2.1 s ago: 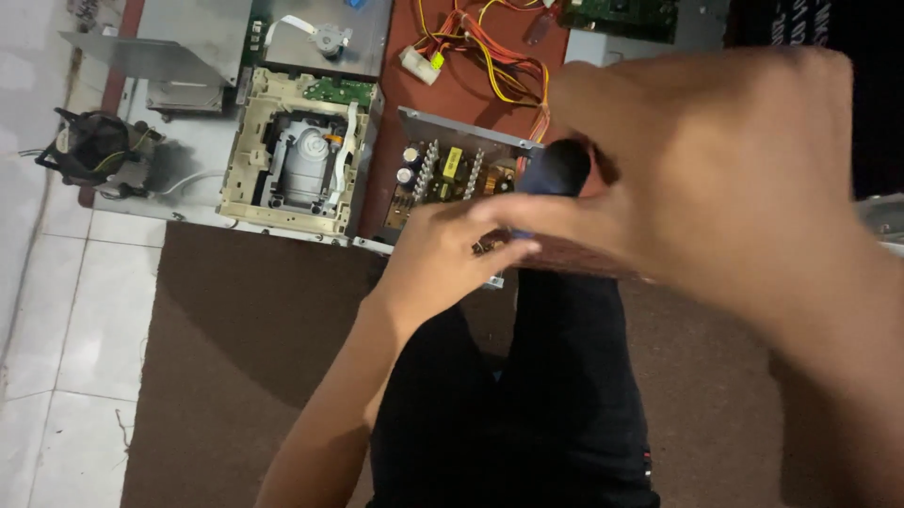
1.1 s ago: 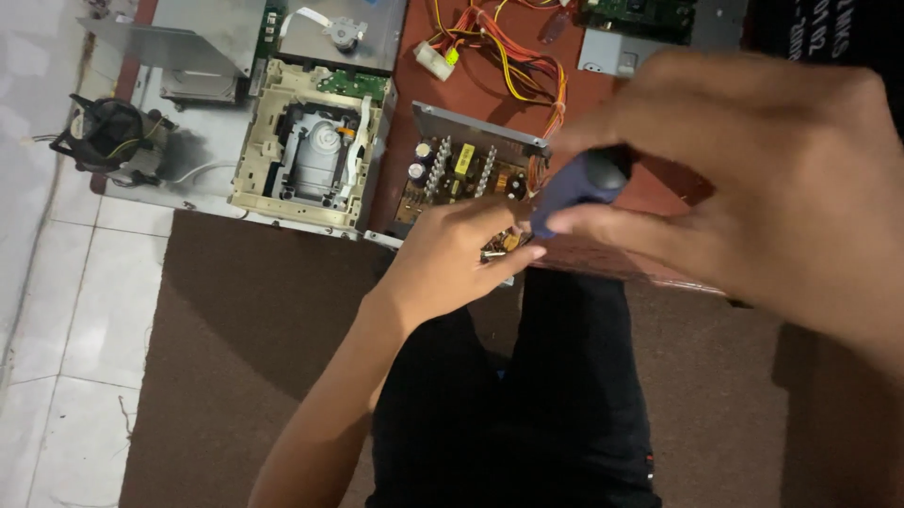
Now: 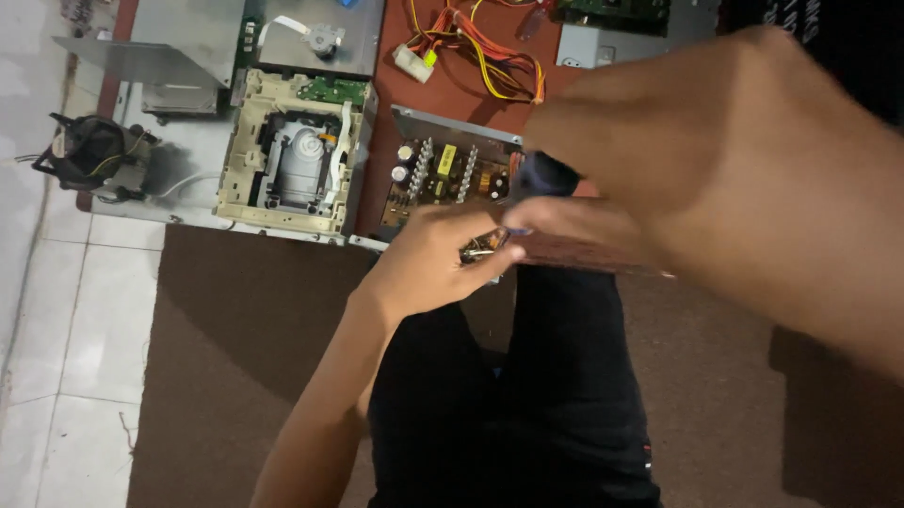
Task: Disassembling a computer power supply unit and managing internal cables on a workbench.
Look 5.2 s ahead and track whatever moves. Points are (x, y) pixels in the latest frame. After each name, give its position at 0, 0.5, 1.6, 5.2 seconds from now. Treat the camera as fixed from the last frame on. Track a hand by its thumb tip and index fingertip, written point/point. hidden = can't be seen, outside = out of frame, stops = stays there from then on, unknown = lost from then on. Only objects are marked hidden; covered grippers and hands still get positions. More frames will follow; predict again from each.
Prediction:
blue-handled screwdriver: (525, 198) (523, 224) (778, 387) (664, 131)
open power supply unit with wires: (448, 186) (448, 189) (475, 204) (475, 204)
left hand: (512, 253)/(506, 237) (504, 243)/(529, 222) (666, 395)/(654, 392) (443, 205)/(412, 147)
right hand: (528, 217)/(557, 160) (569, 244)/(510, 177) (803, 463)/(801, 394) (795, 139)/(717, 116)

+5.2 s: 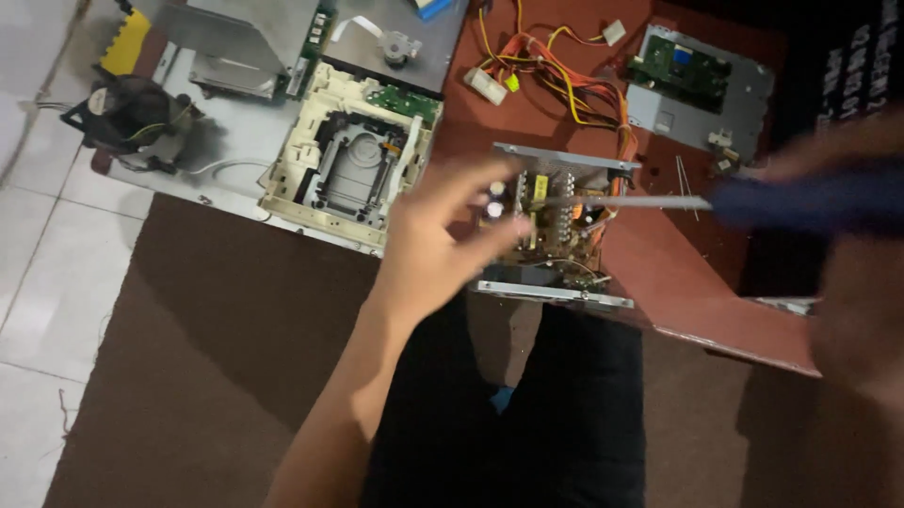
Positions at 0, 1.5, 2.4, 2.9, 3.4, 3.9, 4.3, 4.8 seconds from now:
blue-handled screwdriver: (734, 202) (659, 216) (615, 161) (573, 77) (545, 80) (520, 88) (541, 99) (510, 98)
left hand: (528, 228)/(513, 166) (481, 202)/(460, 141) (482, 206)/(470, 143) (521, 139)/(524, 132) (537, 132)/(512, 130) (520, 130)/(513, 119) (519, 124)/(516, 113) (503, 124)/(499, 112)
right hand: (855, 235)/(795, 200) (684, 204)/(670, 218) (634, 163)/(626, 146) (559, 64)/outside (502, 25)/(621, 7) (519, 36)/outside (573, 77)/(525, 26) (514, 68)/outside

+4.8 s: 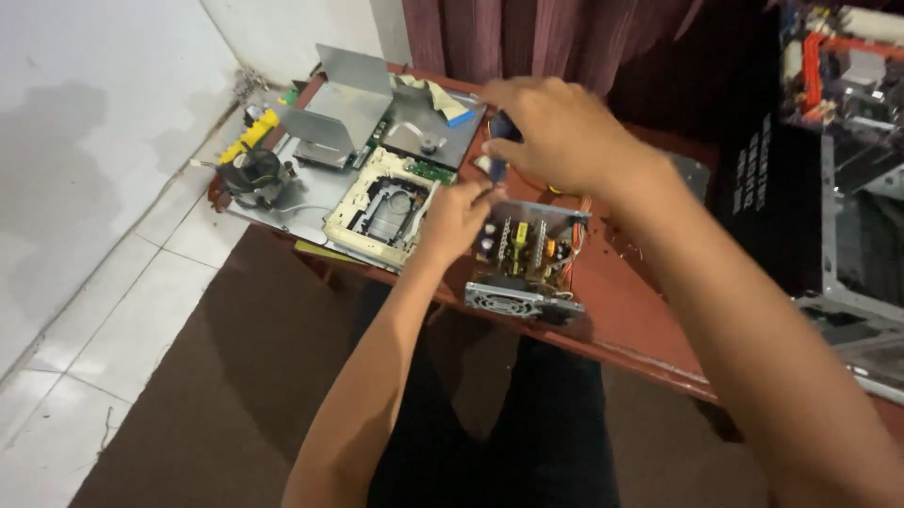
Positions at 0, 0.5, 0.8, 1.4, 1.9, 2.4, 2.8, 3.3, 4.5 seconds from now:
blue-handled screwdriver: (499, 168) (498, 179) (493, 166) (494, 181) (497, 176) (499, 172) (518, 179) stops
open power supply unit with wires: (527, 260) (527, 260) (527, 260) (539, 266) (531, 268) (530, 247) (527, 237) stops
left hand: (500, 199)/(498, 192) (501, 207)/(500, 203) (495, 200)/(486, 224) (496, 266)/(477, 208) (491, 243)/(465, 211) (521, 251)/(456, 205) (491, 223)/(473, 182) (505, 195)/(504, 194) (503, 198)/(507, 197)
right hand: (500, 149)/(485, 98) (472, 127)/(531, 118) (509, 143)/(484, 106) (509, 172)/(490, 137) (533, 171)/(497, 138) (479, 151)/(557, 136) (503, 152)/(596, 152) (548, 157)/(536, 117) (553, 145)/(538, 120)

